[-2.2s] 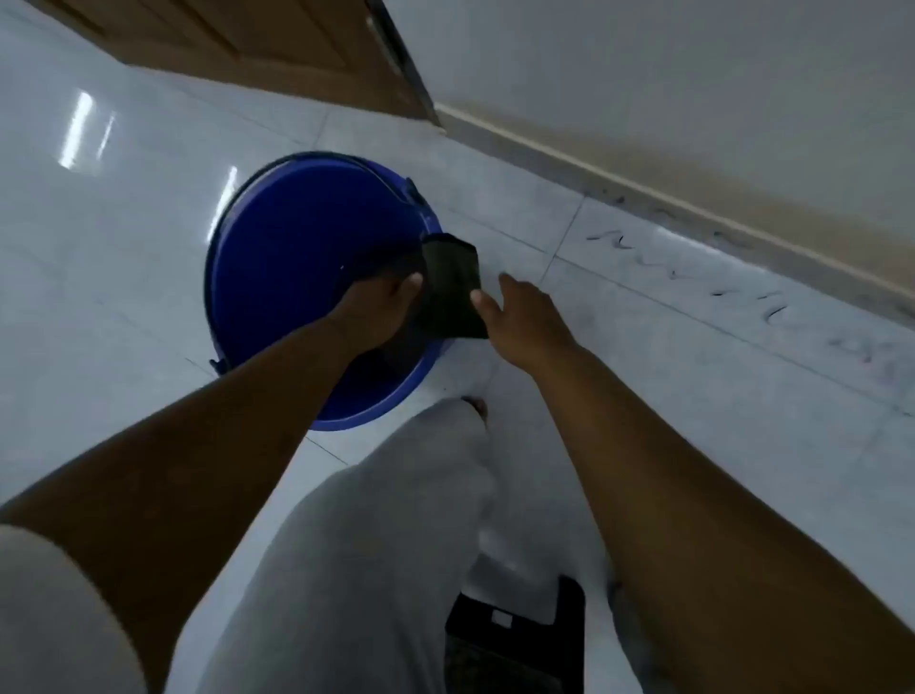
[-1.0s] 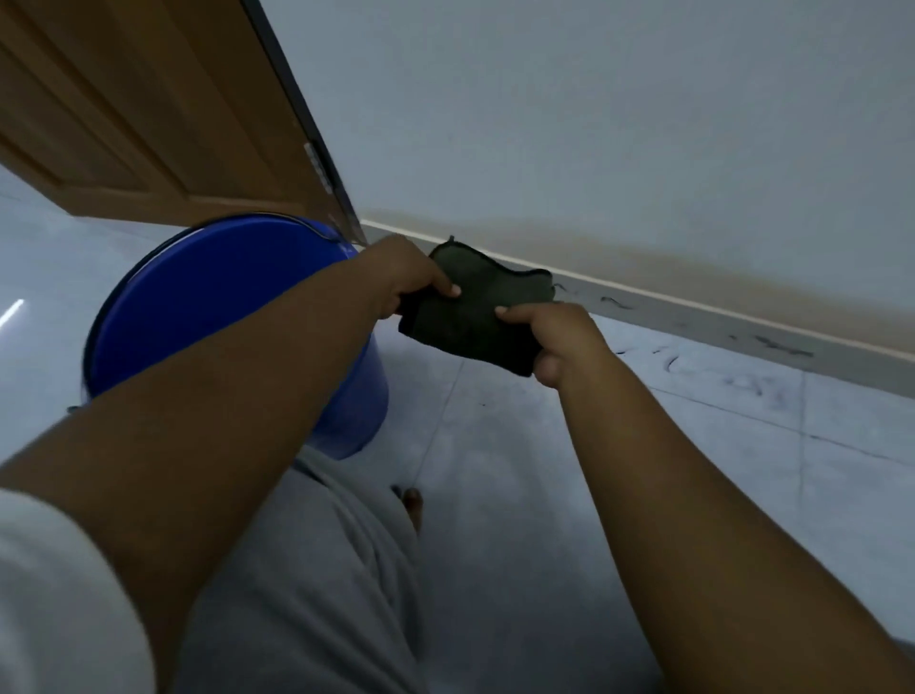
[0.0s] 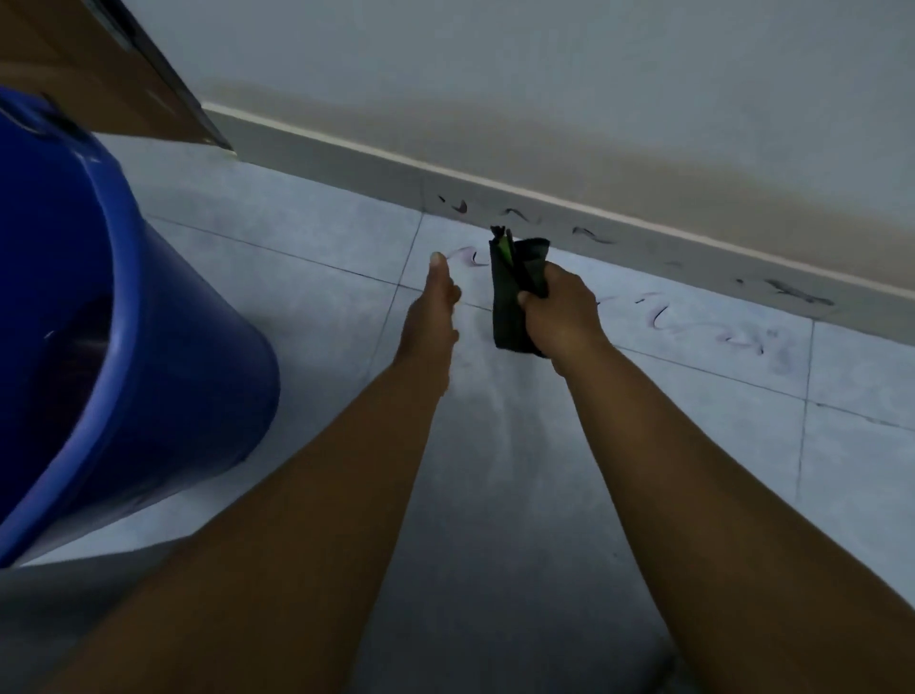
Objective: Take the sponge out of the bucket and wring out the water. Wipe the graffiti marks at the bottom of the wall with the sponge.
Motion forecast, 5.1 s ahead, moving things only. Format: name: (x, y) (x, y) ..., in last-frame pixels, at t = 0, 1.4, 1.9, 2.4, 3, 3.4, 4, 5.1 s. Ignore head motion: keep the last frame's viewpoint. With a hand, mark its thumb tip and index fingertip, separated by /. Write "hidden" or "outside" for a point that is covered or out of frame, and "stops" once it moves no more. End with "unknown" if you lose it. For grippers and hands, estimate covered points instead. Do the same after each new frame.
dark green sponge cloth: (516, 291) (575, 236) (591, 236) (807, 298) (829, 320) (843, 325) (799, 312) (805, 338)
left hand: (441, 258)/(456, 281) (465, 379)/(427, 342) (526, 368)/(494, 326) (535, 368)/(505, 325) (570, 377)/(539, 330) stops
right hand: (529, 294)/(521, 279) (599, 269)/(566, 239) (601, 281)/(570, 245) (842, 339)/(798, 301) (821, 364)/(817, 320) (819, 320)/(867, 324) (789, 299)/(785, 297) (764, 350)/(819, 333)

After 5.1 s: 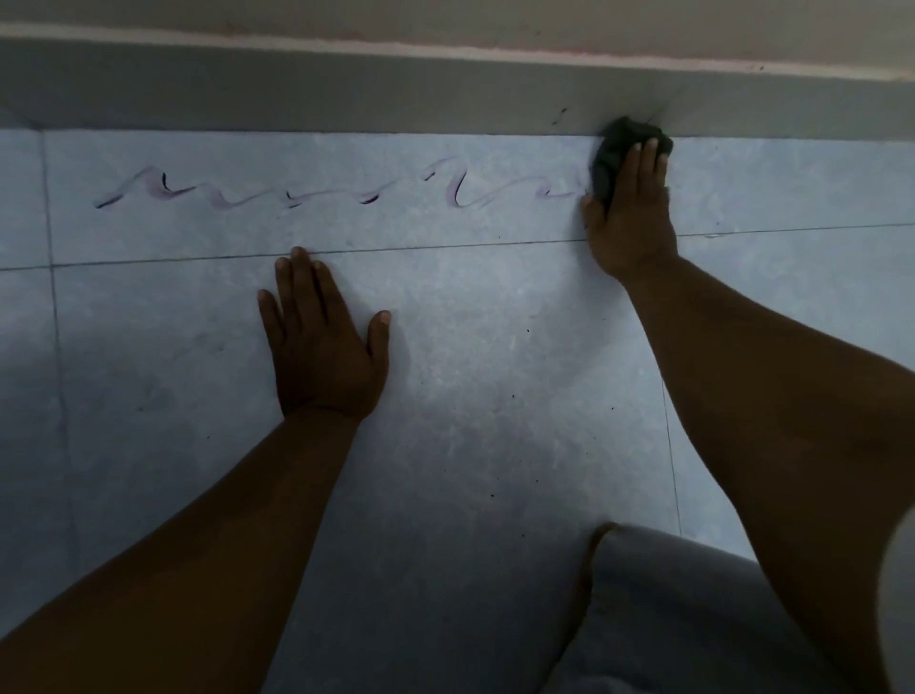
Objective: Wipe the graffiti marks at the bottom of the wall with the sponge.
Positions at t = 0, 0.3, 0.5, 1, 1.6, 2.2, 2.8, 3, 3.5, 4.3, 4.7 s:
dark green sponge cloth: (628, 162) (584, 146) (505, 157) (603, 170) (507, 174) (437, 181) (661, 195) (599, 177) (679, 190) (631, 165) (486, 277)
left hand: (377, 309)/(310, 262) (377, 309)/(310, 261) (378, 309)/(310, 261) (376, 309)/(309, 261) (377, 311)/(310, 261) (339, 341)/(292, 281) (341, 342)/(291, 283) (340, 342)/(291, 281) (432, 336)/(388, 276) (433, 335)/(388, 272) (302, 353)/(264, 303)
right hand: (590, 192)/(641, 151) (542, 167)/(592, 136) (480, 202)/(502, 149) (595, 194)/(618, 163) (519, 218)/(500, 182) (395, 233)/(417, 175) (625, 213)/(687, 186) (544, 213)/(591, 165) (627, 200)/(675, 167) (577, 183)/(615, 143) (493, 297)/(484, 259)

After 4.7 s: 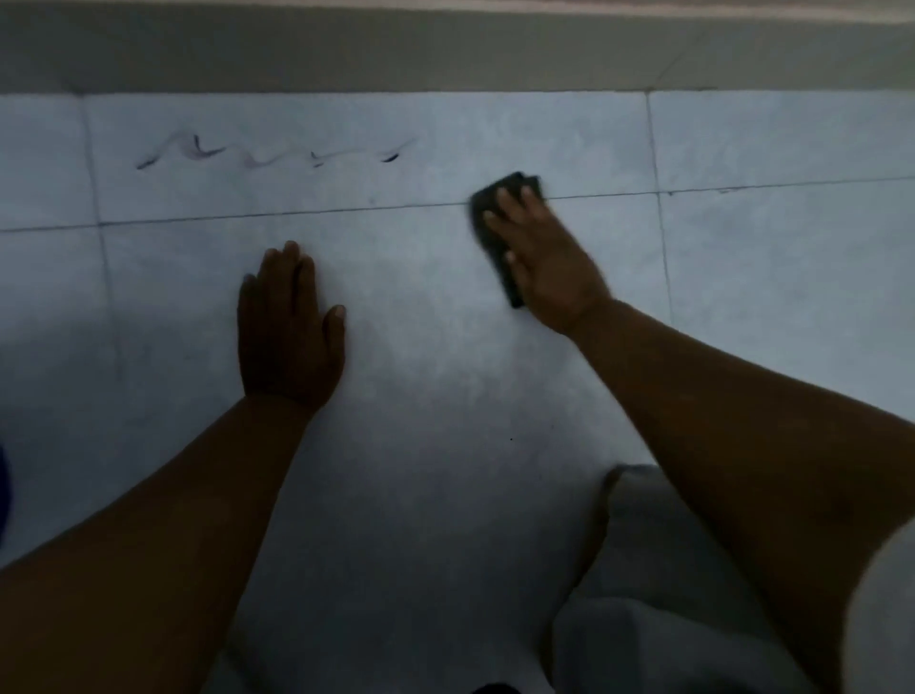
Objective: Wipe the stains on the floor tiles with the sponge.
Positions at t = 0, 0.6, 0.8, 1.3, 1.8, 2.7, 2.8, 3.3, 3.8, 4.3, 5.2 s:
dark green sponge cloth: (505, 232) (461, 296) (428, 173) (349, 253) (281, 144) (216, 152) (186, 126) (238, 159) (325, 356) (330, 448) (558, 413)
left hand: (333, 305)/(296, 257) (326, 319)/(285, 266) (322, 318)/(286, 265) (268, 300)/(211, 251) (199, 332)/(130, 285) (180, 340)/(103, 300) (180, 340)/(106, 299) (138, 342)/(86, 302) (106, 344)/(76, 311) (117, 341)/(76, 303) (308, 326)/(264, 285)
right hand: (512, 252)/(503, 215) (412, 319)/(462, 277) (376, 190)/(438, 154) (358, 294)/(334, 241) (270, 189)/(251, 119) (244, 200)/(203, 150) (195, 176)/(161, 113) (259, 177)/(232, 148) (353, 392)/(314, 368) (365, 505)/(318, 473) (519, 482)/(536, 406)

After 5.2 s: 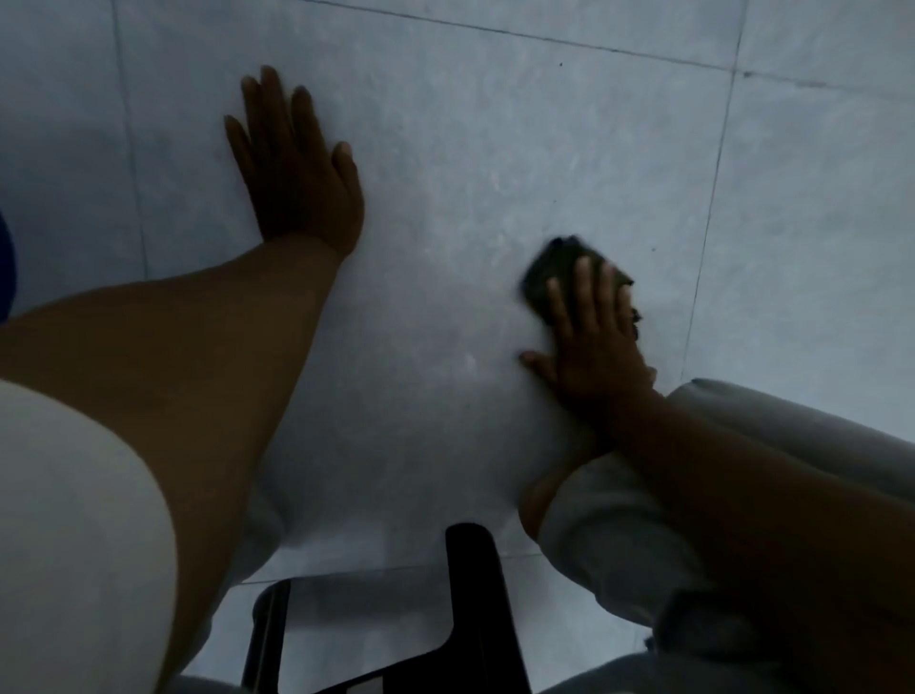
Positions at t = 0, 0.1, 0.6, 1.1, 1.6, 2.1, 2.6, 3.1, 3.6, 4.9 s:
dark green sponge cloth: (576, 289) (630, 229) (562, 300) (509, 256) (699, 101) (724, 85) (423, 91) (568, 239) (399, 337) (454, 275)
left hand: (338, 144)/(292, 88) (338, 141)/(289, 84) (417, 124)/(386, 52) (434, 134)/(399, 60) (437, 132)/(403, 57) (424, 140)/(400, 59) (324, 151)/(305, 82) (403, 218)/(392, 161) (372, 212)/(360, 161) (337, 254)/(332, 194)
right hand: (525, 350)/(554, 282) (562, 279)/(615, 220) (503, 345)/(541, 287) (444, 317)/(482, 249) (619, 92)/(696, 70) (666, 122)/(714, 76) (452, 146)/(410, 89) (584, 282)/(555, 247) (403, 374)/(373, 339) (433, 304)/(436, 247)

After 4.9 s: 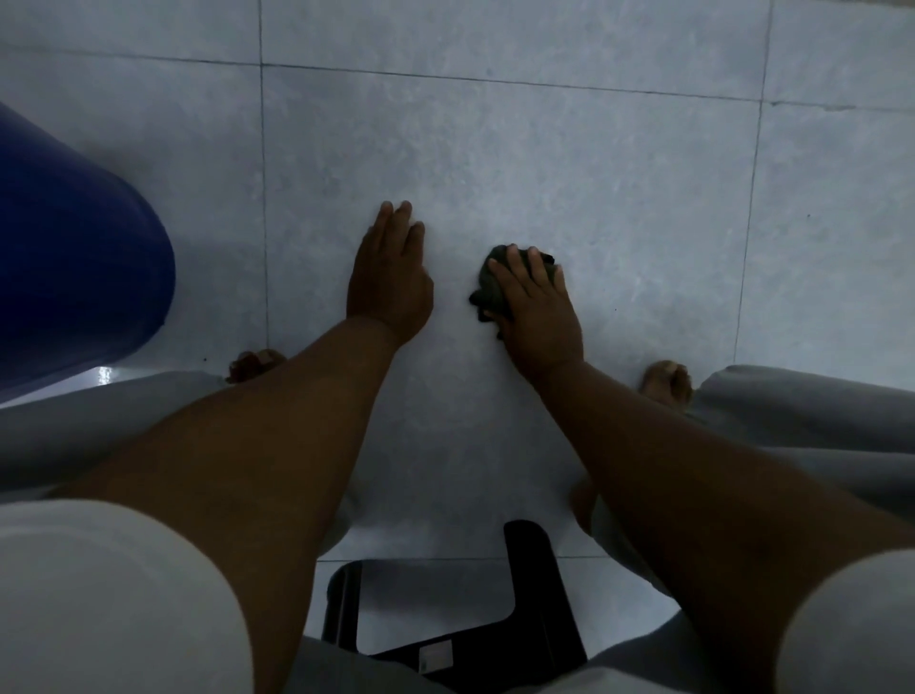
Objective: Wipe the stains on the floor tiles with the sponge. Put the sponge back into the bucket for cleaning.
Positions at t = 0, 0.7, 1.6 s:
dark green sponge cloth: (512, 285) (494, 78) outside
left hand: (415, 267)/(412, 220) (391, 109)/(357, 4) outside
right hand: (494, 309)/(496, 261) (469, 109)/(476, 65) outside

